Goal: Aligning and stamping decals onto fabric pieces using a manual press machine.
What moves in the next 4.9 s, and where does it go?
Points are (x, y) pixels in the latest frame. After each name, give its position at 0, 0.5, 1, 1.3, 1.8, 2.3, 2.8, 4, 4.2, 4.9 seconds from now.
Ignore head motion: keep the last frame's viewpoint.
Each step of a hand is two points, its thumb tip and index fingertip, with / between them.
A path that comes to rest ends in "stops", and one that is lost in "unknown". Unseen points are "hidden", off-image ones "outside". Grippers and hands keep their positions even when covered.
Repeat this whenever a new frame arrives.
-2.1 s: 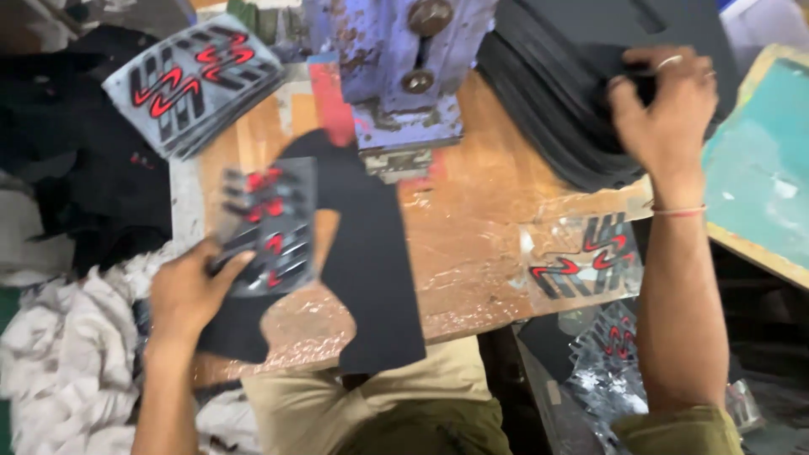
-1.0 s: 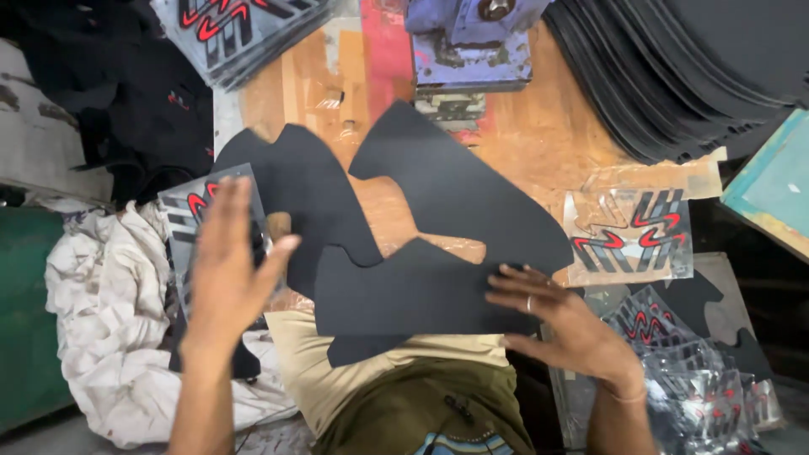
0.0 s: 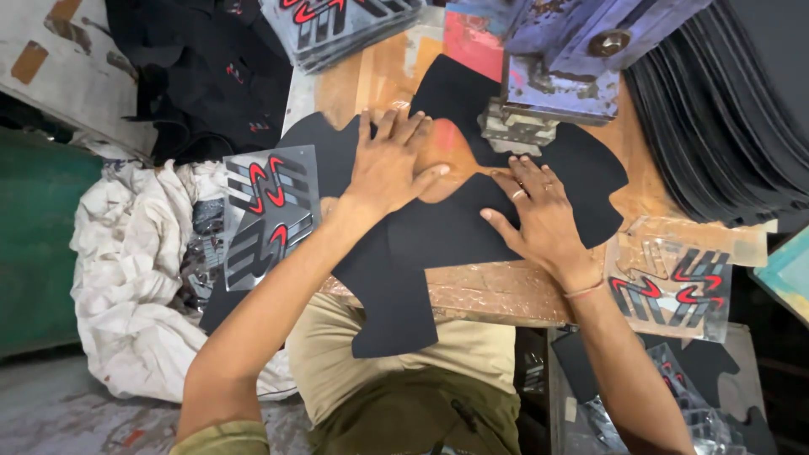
black fabric shoe upper: (331, 171) (331, 171) (331, 171) (331, 171) (331, 171) (331, 171) (331, 171) hidden hidden (368, 167)
clear decal sheet with red logos: (269, 215) (269, 215) (269, 215) (269, 215) (269, 215) (269, 215) (269, 215) hidden hidden (565, 271)
black fabric shoe upper: (544, 183) (540, 195) (528, 205) stops
clear decal sheet with red logos: (667, 287) (666, 268) (616, 192) (538, 128) (516, 126) (516, 130) (513, 121) (546, 135) stops
left hand: (445, 171)/(425, 119) (463, 180)/(444, 107) (454, 183)/(454, 145) (457, 182)/(453, 146) (454, 183)/(456, 153) stops
right hand: (485, 214)/(498, 172) (633, 262)/(679, 242) (662, 240)/(675, 220) (569, 140)/(578, 117) (553, 131)/(562, 110) (553, 132)/(561, 114) (551, 129)/(559, 107) (549, 264)/(551, 254) (423, 265)/(427, 211) (595, 292)/(604, 276)

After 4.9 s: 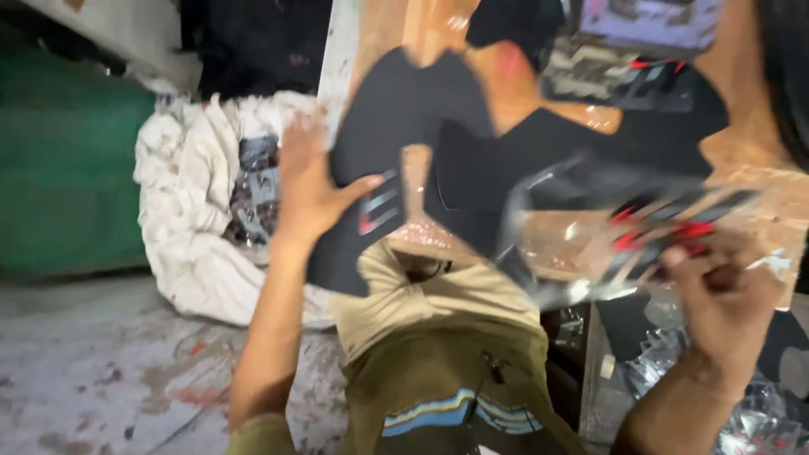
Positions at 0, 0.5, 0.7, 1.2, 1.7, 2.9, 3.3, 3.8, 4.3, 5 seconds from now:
black fabric shoe upper: (411, 114) (111, 12) hidden hidden hidden hidden hidden hidden hidden hidden
clear decal sheet with red logos: (626, 230) (642, 172) (740, 319) hidden hidden hidden hidden hidden hidden hidden
black fabric shoe upper: (619, 152) (619, 152) (619, 152) (619, 152) (590, 166) (387, 161) (388, 116) stops
clear decal sheet with red logos: (626, 78) (626, 78) (626, 78) (626, 78) (626, 78) (291, 172) stops
clear decal sheet with red logos: outside outside outside outside (708, 238) (749, 245) (749, 245) (749, 245) (749, 245) (514, 154)
black fabric shoe upper: hidden hidden hidden hidden outside (684, 176) (582, 195) (615, 130) (613, 128) (654, 136)
left hand: (371, 180)/(318, 110) (323, 77)/(292, 29) outside (450, 21)/(458, 7) (503, 38)/(499, 3) (266, 212)/(235, 203) (429, 187)/(397, 110) (488, 123)/(466, 50) (505, 112)/(488, 48) (509, 144)/(521, 90)
right hand: (650, 258)/(663, 242) (691, 206)/(695, 203) (806, 340)/outside (705, 250)/(672, 227) (777, 239)/outside (662, 277)/(644, 249) (522, 265)/(546, 219) (533, 168)/(560, 110) (550, 180)/(580, 124) (605, 158)/(598, 139)

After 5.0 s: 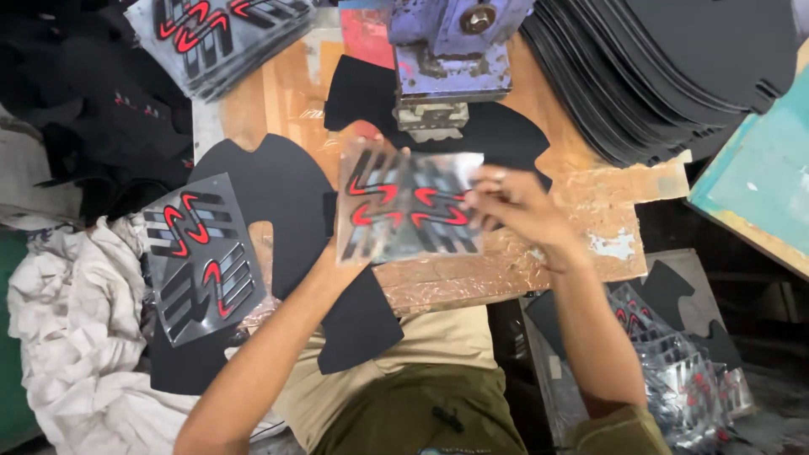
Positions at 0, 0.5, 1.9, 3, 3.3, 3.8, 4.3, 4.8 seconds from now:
black fabric shoe upper: (288, 202) (288, 202) (288, 202) (341, 209) (339, 210) (226, 239) hidden hidden
clear decal sheet with red logos: (202, 259) (202, 259) (202, 259) (285, 266) (316, 279) (540, 206) (665, 324) hidden
clear decal sheet with red logos: (411, 206) (385, 125) (379, 133) stops
clear decal sheet with red logos: (217, 28) (217, 28) (217, 28) hidden hidden hidden (258, 27) (306, 41)
left hand: (410, 197)/(406, 152) (406, 198)/(389, 157) (407, 197)/(393, 152) (266, 246)/(233, 235) (287, 230)/(307, 225) (158, 291)/(116, 262) (279, 79)/(247, 43) (302, 106)/(302, 97)
right hand: (487, 194)/(478, 180) (459, 95)/(455, 75) (454, 115)/(476, 90) (388, 255)/(383, 205) (360, 277)/(356, 259) (560, 230)/(567, 215) (698, 297)/(701, 294) (581, 267)/(561, 248)

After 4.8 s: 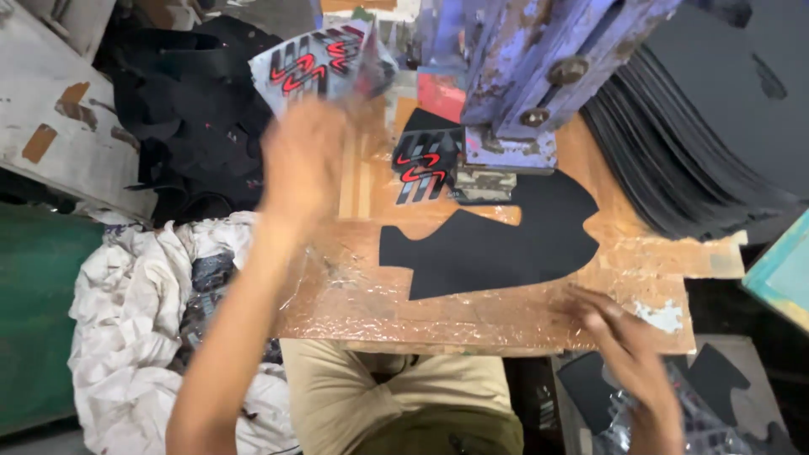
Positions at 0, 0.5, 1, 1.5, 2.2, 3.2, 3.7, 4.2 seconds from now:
clear decal sheet with red logos: (440, 167) (431, 163) (350, 187) (249, 304) (257, 308) stops
black fabric shoe upper: (533, 234) (504, 222) (429, 202) (324, 222) (321, 208) stops
clear decal sheet with red logos: (360, 76) (589, 271) (608, 277) (608, 277) (608, 277) (628, 299) (435, 230) (421, 151)
black fabric shoe upper: hidden (686, 93) (711, 59) outside (493, 238) (530, 225) (522, 207) (522, 207)
left hand: (346, 132)/(347, 123) (417, 134)/(412, 101) (339, 150)/(325, 139) (198, 294)/(196, 295) (412, 238)/(397, 186) (450, 216)/(427, 147) (436, 226)/(437, 182) (436, 220)/(427, 182)
right hand: (594, 313)/(575, 291) (630, 267)/(652, 245) (701, 102)/(709, 88) outside (447, 287)/(469, 235) (661, 293)/(682, 294) (502, 226)/(495, 208) (494, 139)/(496, 118)

